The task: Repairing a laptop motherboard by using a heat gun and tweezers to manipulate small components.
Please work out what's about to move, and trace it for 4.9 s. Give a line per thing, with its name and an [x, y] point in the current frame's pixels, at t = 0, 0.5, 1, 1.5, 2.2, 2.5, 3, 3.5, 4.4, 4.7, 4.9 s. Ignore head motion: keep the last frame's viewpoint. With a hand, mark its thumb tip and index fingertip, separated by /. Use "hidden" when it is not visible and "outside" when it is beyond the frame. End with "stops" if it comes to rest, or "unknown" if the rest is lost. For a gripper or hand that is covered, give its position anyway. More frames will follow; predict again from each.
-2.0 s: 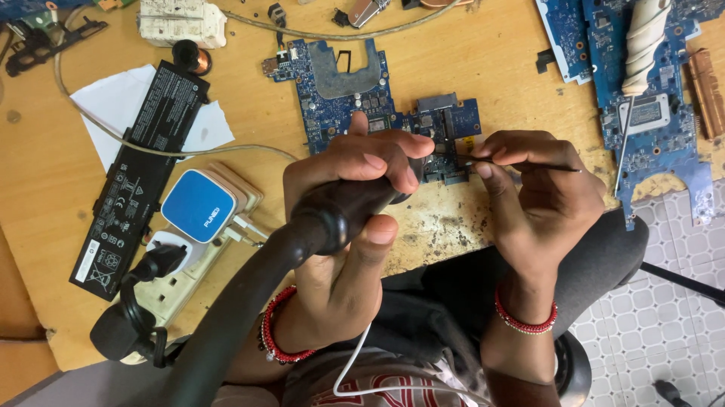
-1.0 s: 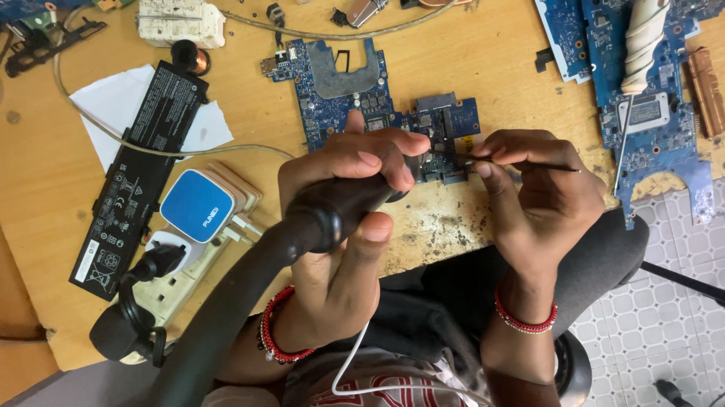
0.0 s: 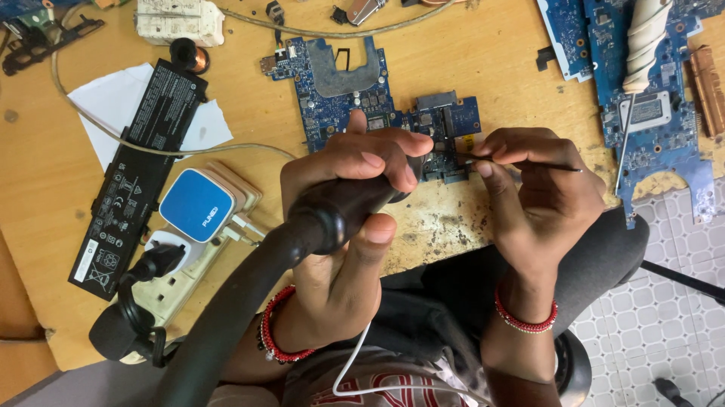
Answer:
black tweezers: [517, 163] [521, 160] [518, 162] [521, 162] [517, 164] [518, 164] [518, 165] [534, 154] [531, 150] [536, 151] [528, 151]
right hand: [480, 157]/[503, 158] [485, 158]/[506, 158] [483, 158]/[504, 159] [485, 157]/[506, 156] [481, 157]/[502, 159] [483, 157]/[503, 158] [481, 157]/[501, 158] [496, 151]/[526, 145] [503, 144]/[519, 145] [507, 144]/[524, 147] [497, 143]/[513, 147]

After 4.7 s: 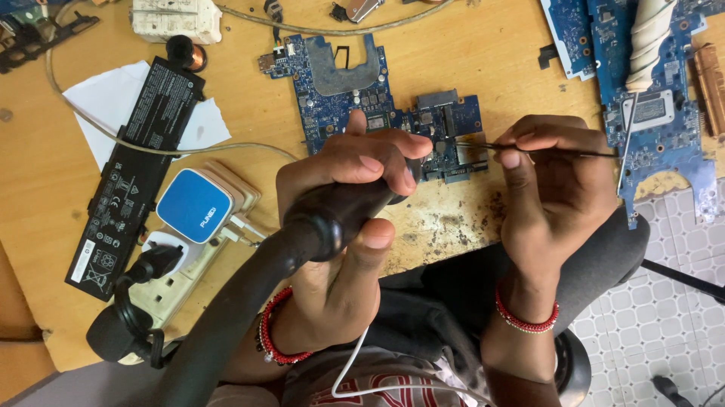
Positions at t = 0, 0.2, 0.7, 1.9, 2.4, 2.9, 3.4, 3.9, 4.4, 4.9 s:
black tweezers: [537, 149] [529, 149] [537, 151] [538, 151] [537, 152] [530, 159] [543, 161] [554, 167] [539, 171] [525, 172]
right hand: [508, 143]/[525, 145] [498, 142]/[514, 146] [507, 146]/[522, 149] [513, 149]/[531, 144] [506, 152]/[520, 146] [501, 156]/[511, 153] [517, 157]/[535, 156] [527, 157]/[556, 169] [506, 162]/[524, 175] [497, 161]/[511, 171]

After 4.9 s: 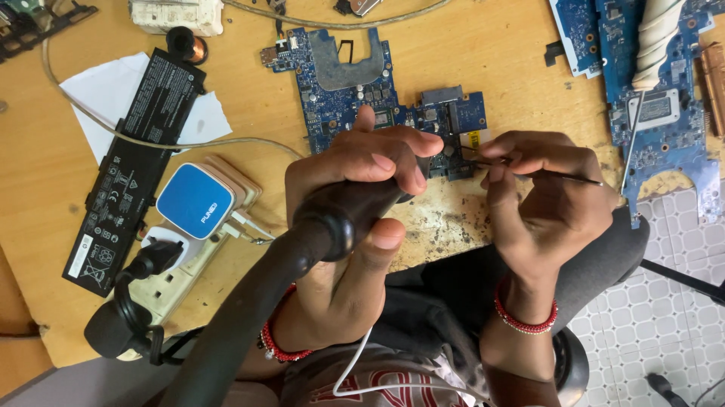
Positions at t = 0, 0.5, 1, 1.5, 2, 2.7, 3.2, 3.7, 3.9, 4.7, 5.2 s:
black hot air gun: [349, 208] [343, 211] [346, 210] [345, 212] [401, 211] [401, 204] [404, 197] [406, 191] [403, 191] [386, 196] [387, 198]
black tweezers: [532, 171] [535, 165] [532, 162] [538, 156] [532, 151] [533, 143] stops
left hand: [389, 230]/[379, 178] [386, 232]/[375, 179] [387, 230]/[377, 178] [387, 234]/[376, 180] [442, 241]/[438, 168] [442, 235]/[441, 159] [452, 225]/[445, 154] [450, 217]/[447, 155] [446, 217]/[443, 156] [428, 220]/[422, 155] [433, 221]/[426, 158]
right hand: [503, 160]/[518, 170] [508, 160]/[524, 164] [504, 154]/[517, 153] [511, 152]/[525, 155] [502, 153]/[519, 146] [501, 148]/[515, 130] [500, 146]/[523, 125] [500, 147]/[522, 127] [501, 147]/[524, 128] [505, 141]/[525, 143] [501, 142]/[521, 142]

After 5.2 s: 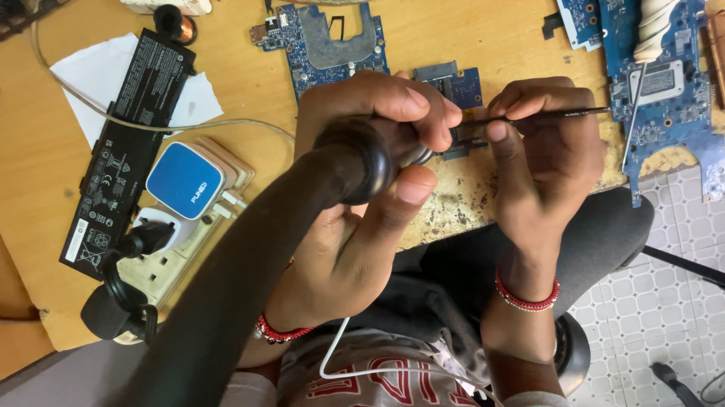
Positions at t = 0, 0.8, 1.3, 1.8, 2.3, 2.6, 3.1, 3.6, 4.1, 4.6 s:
black hot air gun: [372, 154] [373, 151] [395, 122] [407, 111] [404, 114] [404, 117] [409, 115] [407, 117] [409, 118] [394, 124]
left hand: [418, 175]/[412, 113] [416, 174]/[415, 110] [439, 160]/[445, 97] [457, 153]/[447, 78] [453, 150]/[445, 84] [453, 151]/[443, 91] [460, 143]/[448, 88] [461, 142]/[446, 91] [458, 149]/[446, 93] [437, 156]/[437, 94]

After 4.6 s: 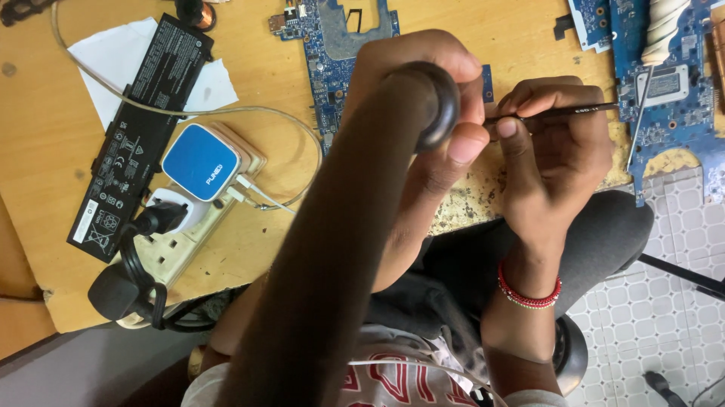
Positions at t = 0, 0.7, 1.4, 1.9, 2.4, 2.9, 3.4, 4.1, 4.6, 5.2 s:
black tweezers: [544, 114] [542, 115] [543, 116] [542, 117] [543, 116] [546, 115] [560, 116] [550, 119] [547, 120] [544, 120]
right hand: [506, 112]/[525, 114] [505, 113]/[526, 114] [507, 113]/[525, 117] [503, 114]/[522, 115] [502, 113]/[522, 117] [507, 113]/[529, 116] [522, 112]/[545, 113] [510, 112]/[534, 116] [506, 113]/[531, 116] [502, 115]/[525, 117]

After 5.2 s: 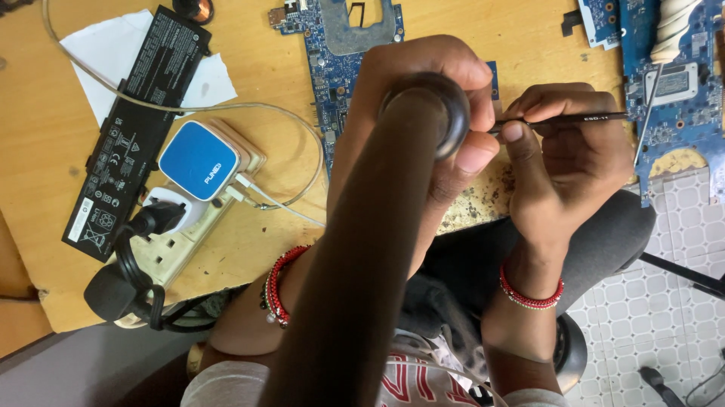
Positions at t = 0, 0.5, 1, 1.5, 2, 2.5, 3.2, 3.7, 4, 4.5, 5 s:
black hot air gun: [429, 114] [429, 116] [430, 116] [427, 114] [428, 117] [427, 117] [429, 119] [436, 137] [447, 124] [462, 120] [450, 126]
left hand: [486, 138]/[473, 78] [486, 139]/[470, 81] [484, 139]/[471, 82] [480, 139]/[467, 80] [479, 142]/[467, 84] [481, 137]/[471, 83] [478, 141]/[472, 74] [491, 157]/[457, 90] [511, 145]/[451, 80] [522, 140]/[469, 77] [508, 146]/[465, 85]
right hand: [507, 114]/[531, 116] [506, 116]/[528, 118] [513, 113]/[537, 118] [513, 111]/[536, 114] [514, 112]/[534, 116] [513, 111]/[533, 117] [517, 112]/[541, 118] [525, 116]/[541, 115] [520, 117]/[535, 118] [517, 118]/[528, 126] [513, 119]/[520, 127]

